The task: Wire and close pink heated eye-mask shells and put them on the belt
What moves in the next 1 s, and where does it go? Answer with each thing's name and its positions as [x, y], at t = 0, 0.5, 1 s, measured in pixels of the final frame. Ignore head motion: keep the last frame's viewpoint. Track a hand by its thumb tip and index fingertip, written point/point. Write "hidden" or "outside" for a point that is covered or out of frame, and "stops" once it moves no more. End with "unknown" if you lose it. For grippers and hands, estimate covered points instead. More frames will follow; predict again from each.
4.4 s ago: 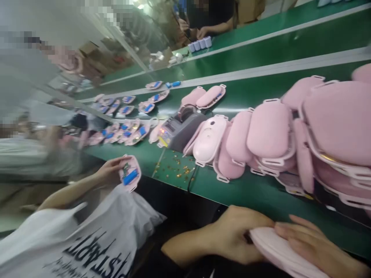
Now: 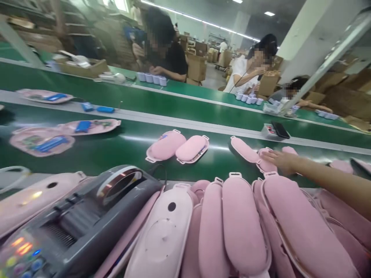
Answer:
pink eye-mask shell: [268, 161] [276, 154] outside
right hand: [266, 164]/[260, 160] [265, 143]/[273, 143] unknown

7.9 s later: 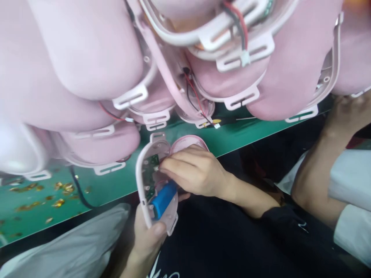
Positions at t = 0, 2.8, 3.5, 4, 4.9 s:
pink eye-mask shell: [159, 188] [180, 190] [183, 192] [176, 202] [152, 175]
left hand: [162, 222]/[170, 187] [197, 219]/[184, 191] [195, 225]/[188, 188] unknown
right hand: [164, 168]/[162, 169] [181, 190]/[174, 172] [191, 204]/[192, 140] [190, 210]/[185, 172] [194, 174]/[181, 159]

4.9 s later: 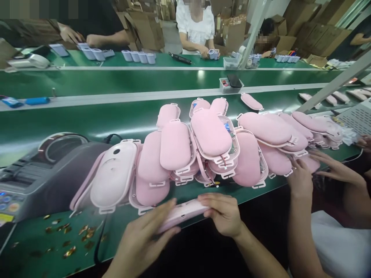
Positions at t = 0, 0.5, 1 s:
pink eye-mask shell: [181, 214] [184, 225] [182, 223]
left hand: [173, 226]/[175, 206] [178, 232]/[179, 219] [174, 230]/[173, 223]
right hand: [204, 214]/[199, 204] [185, 248]/[189, 213] [189, 241]/[191, 202]

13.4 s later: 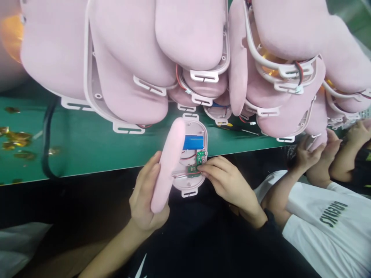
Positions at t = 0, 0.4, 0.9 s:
right hand: [204, 173]/[196, 172] [196, 176]/[192, 176] [191, 174]/[189, 171]

